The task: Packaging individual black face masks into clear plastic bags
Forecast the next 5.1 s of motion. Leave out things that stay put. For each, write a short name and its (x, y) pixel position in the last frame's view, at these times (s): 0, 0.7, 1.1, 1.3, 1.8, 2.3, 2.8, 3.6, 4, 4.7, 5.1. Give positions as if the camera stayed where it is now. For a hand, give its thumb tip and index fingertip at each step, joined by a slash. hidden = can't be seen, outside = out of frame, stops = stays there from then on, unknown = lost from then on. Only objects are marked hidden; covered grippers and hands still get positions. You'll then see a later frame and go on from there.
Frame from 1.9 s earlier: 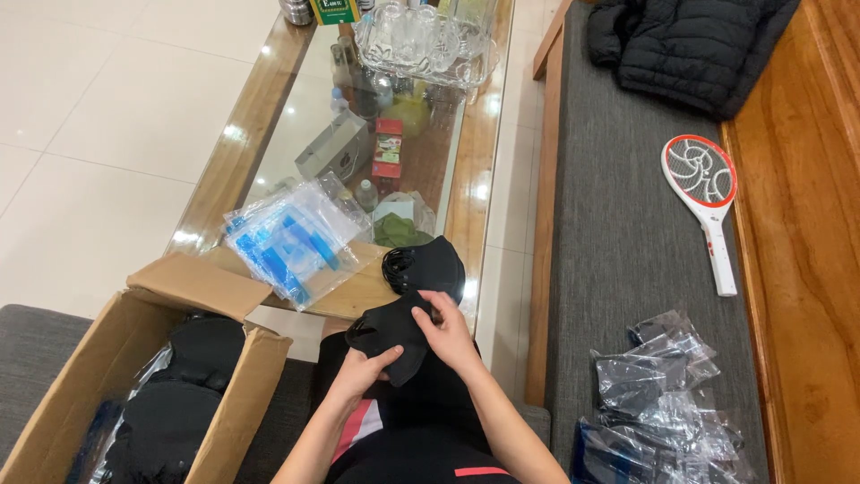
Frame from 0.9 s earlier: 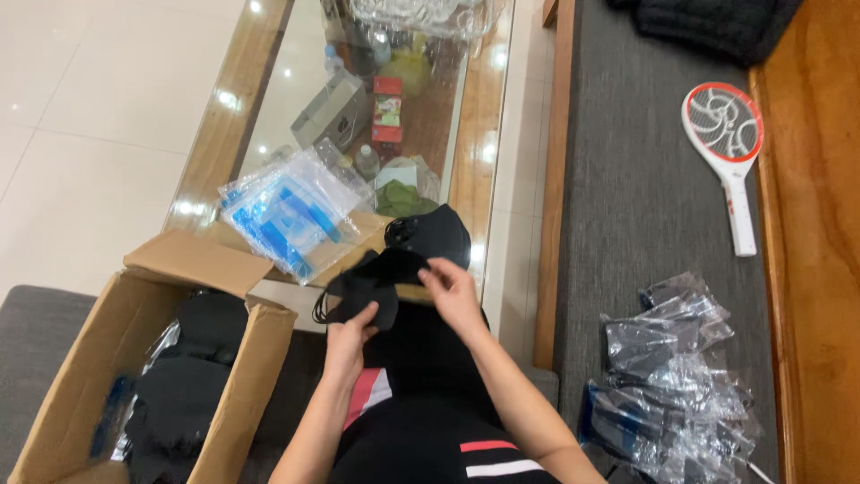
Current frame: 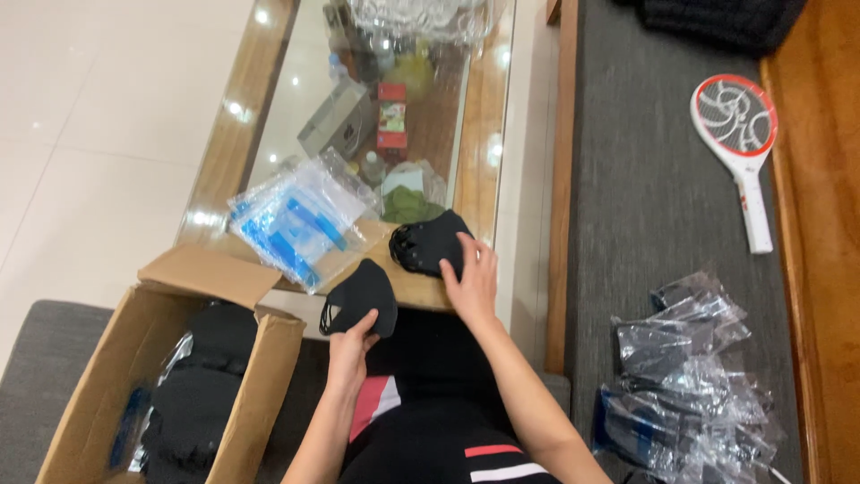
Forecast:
black face mask: (363, 298) (392, 312) (399, 341) (413, 345) (408, 344) (411, 310) (441, 251) stops
black face mask: hidden hidden hidden hidden hidden (389, 304) (390, 317) (391, 309) (392, 312) (401, 319) (398, 320)
left hand: (383, 305)/(369, 307) (401, 324)/(395, 310) (408, 349)/(402, 332) (418, 356)/(409, 331) (418, 345)/(402, 328) (415, 323)/(400, 304) (405, 322)/(393, 307) (402, 319)/(389, 299) (399, 317)/(392, 300) (410, 323)/(404, 313) (410, 324)/(406, 315)
right hand: (446, 263)/(460, 238) (440, 265)/(445, 236) (435, 297)/(440, 264) (423, 334)/(430, 298) (425, 343)/(426, 335) (422, 319)/(422, 311) (462, 272)/(463, 267) (443, 274)/(447, 247) (443, 274)/(447, 248) (415, 318)/(419, 290) (418, 318)/(414, 301)

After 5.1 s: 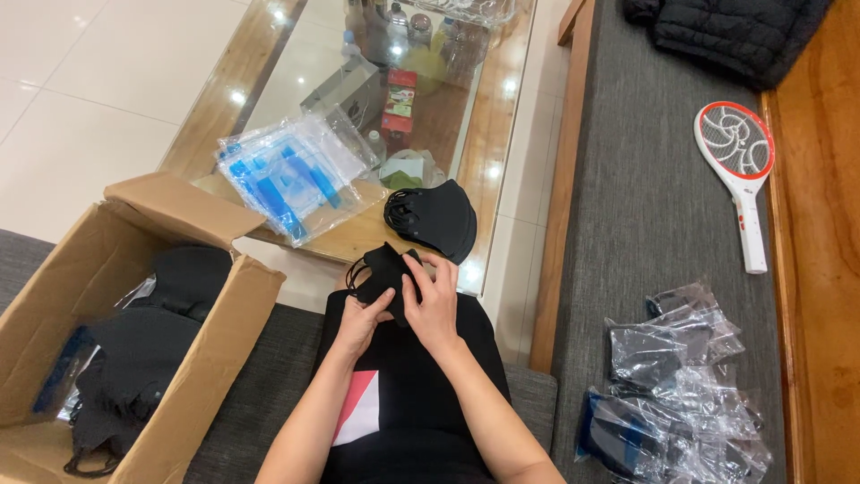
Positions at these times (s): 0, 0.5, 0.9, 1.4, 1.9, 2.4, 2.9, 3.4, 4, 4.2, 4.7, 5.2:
black face mask: (384, 276) (377, 269) (384, 268) (440, 208) (436, 213) (435, 212) (438, 216) (438, 216) hidden hidden hidden hidden
black face mask: hidden hidden (381, 291) (375, 269) (374, 270) (374, 269) (376, 267) (377, 284) (434, 212) (437, 215) hidden hidden
left hand: (397, 285)/(393, 276) (385, 284)/(380, 273) (390, 289)/(383, 277) (380, 283)/(376, 275) (381, 282)/(378, 273) (380, 286)/(379, 284) (381, 286)/(383, 289) (388, 288)/(389, 283) (388, 288)/(390, 277) (388, 288)/(390, 277) (389, 285)/(392, 275) (417, 241)/(410, 187)
right hand: (406, 276)/(405, 255) (400, 285)/(393, 275) (410, 272)/(413, 265) (457, 227)/(457, 228) (458, 229)/(470, 218) (456, 228)/(463, 219) (413, 266)/(411, 262) (401, 275)/(391, 271) (453, 226)/(463, 217) (453, 226)/(479, 210) (445, 234)/(479, 217) (427, 249)/(453, 209)

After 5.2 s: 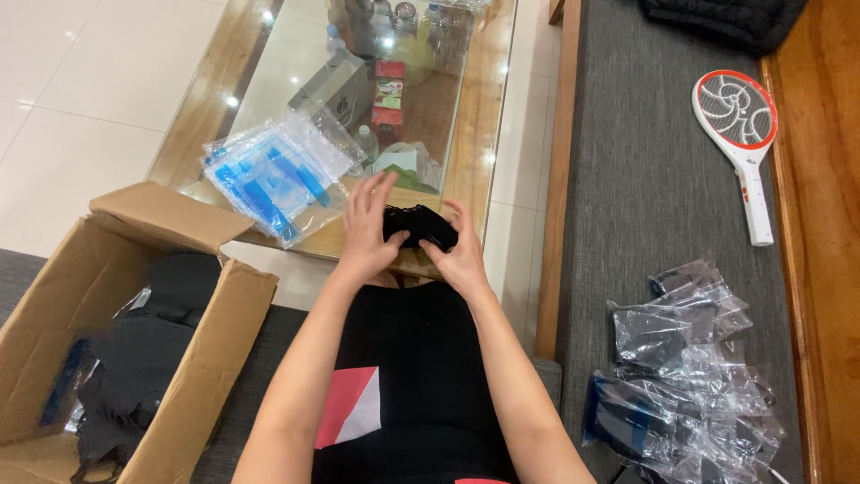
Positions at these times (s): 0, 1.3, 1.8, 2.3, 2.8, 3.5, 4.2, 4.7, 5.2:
stack of black face masks: (418, 226) (421, 236) (421, 239) (421, 237) (421, 237) (422, 241) (411, 267) (420, 268) (441, 248)
left hand: (408, 234)/(397, 180) (407, 259)/(426, 203) (407, 258)/(428, 206) (413, 257)/(427, 205) (414, 255)/(429, 206) (414, 257)/(429, 215) (408, 257)/(397, 235) (387, 245)/(393, 242) (322, 230)/(317, 189)
right hand: (418, 242)/(442, 200) (440, 256)/(442, 225) (440, 260)/(443, 232) (439, 257)/(442, 229) (441, 261)/(444, 229) (440, 260)/(444, 236) (424, 279)/(427, 259) (425, 278)/(432, 254) (447, 253)/(459, 243)

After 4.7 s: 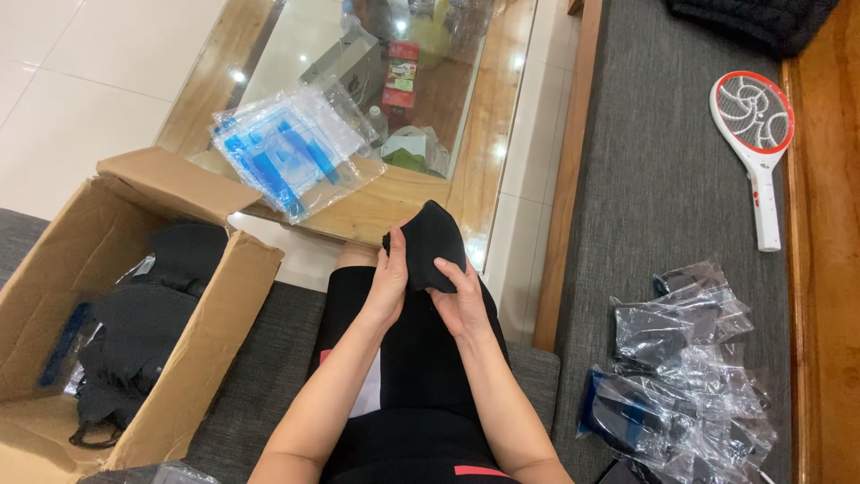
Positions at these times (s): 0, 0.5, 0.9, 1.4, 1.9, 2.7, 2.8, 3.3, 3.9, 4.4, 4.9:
stack of black face masks: (430, 247) (453, 229) (452, 227) (452, 227) (449, 227) (446, 216) (437, 217) (432, 223) (449, 217) (420, 236) (425, 254)
clear plastic bag with blue print: (300, 151) (300, 151) (300, 151) (297, 141) (289, 142) (370, 200) (368, 199) (394, 179) (432, 197) (398, 226) (413, 242)
left hand: (398, 223)/(402, 222) (330, 205)/(328, 163) (330, 177)/(316, 156) (352, 187)/(335, 162) (299, 166)/(304, 165) (398, 222)/(395, 220) (393, 218)/(394, 217) (404, 223)/(404, 223) (442, 265)/(434, 228) (398, 234)/(387, 221) (373, 246)/(391, 236)
right hand: (433, 259)/(441, 235) (457, 236)/(469, 227) (456, 236)/(469, 225) (456, 235)/(467, 226) (455, 236)/(466, 227) (449, 227)/(466, 209) (438, 227)/(454, 207) (430, 229)/(442, 211) (454, 218)/(464, 212) (439, 252)/(443, 224) (449, 252)/(455, 224)

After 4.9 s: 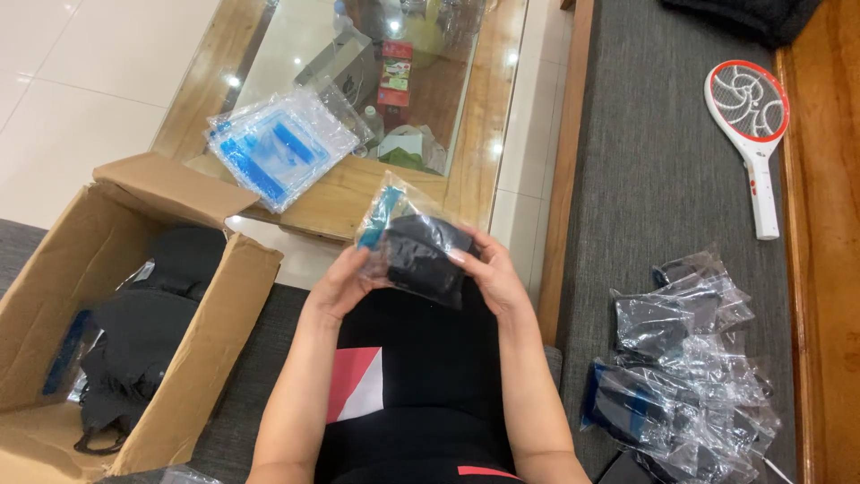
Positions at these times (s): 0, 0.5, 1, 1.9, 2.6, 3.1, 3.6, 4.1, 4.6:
stack of black face masks: (425, 255) (422, 267) (394, 237) (437, 226) (444, 225) (450, 223) (545, 235) (625, 338) (646, 347)
clear plastic bag with blue print: (413, 245) (412, 267) (407, 237) (437, 223) (444, 222) (451, 220) (566, 238) (639, 345) (653, 346)
left hand: (373, 249)/(390, 239) (387, 265)/(400, 240) (381, 235)/(386, 223) (425, 241)/(426, 207) (432, 231)/(434, 200) (428, 226)/(431, 199) (398, 266)/(402, 248) (379, 260)/(382, 250) (380, 260)/(381, 247)
right hand: (449, 253)/(454, 225) (441, 260)/(448, 227) (440, 258)/(485, 219) (441, 243)/(457, 207) (446, 240)/(463, 212) (446, 244)/(467, 210) (547, 252)/(563, 251) (621, 346)/(642, 360) (639, 366)/(679, 386)

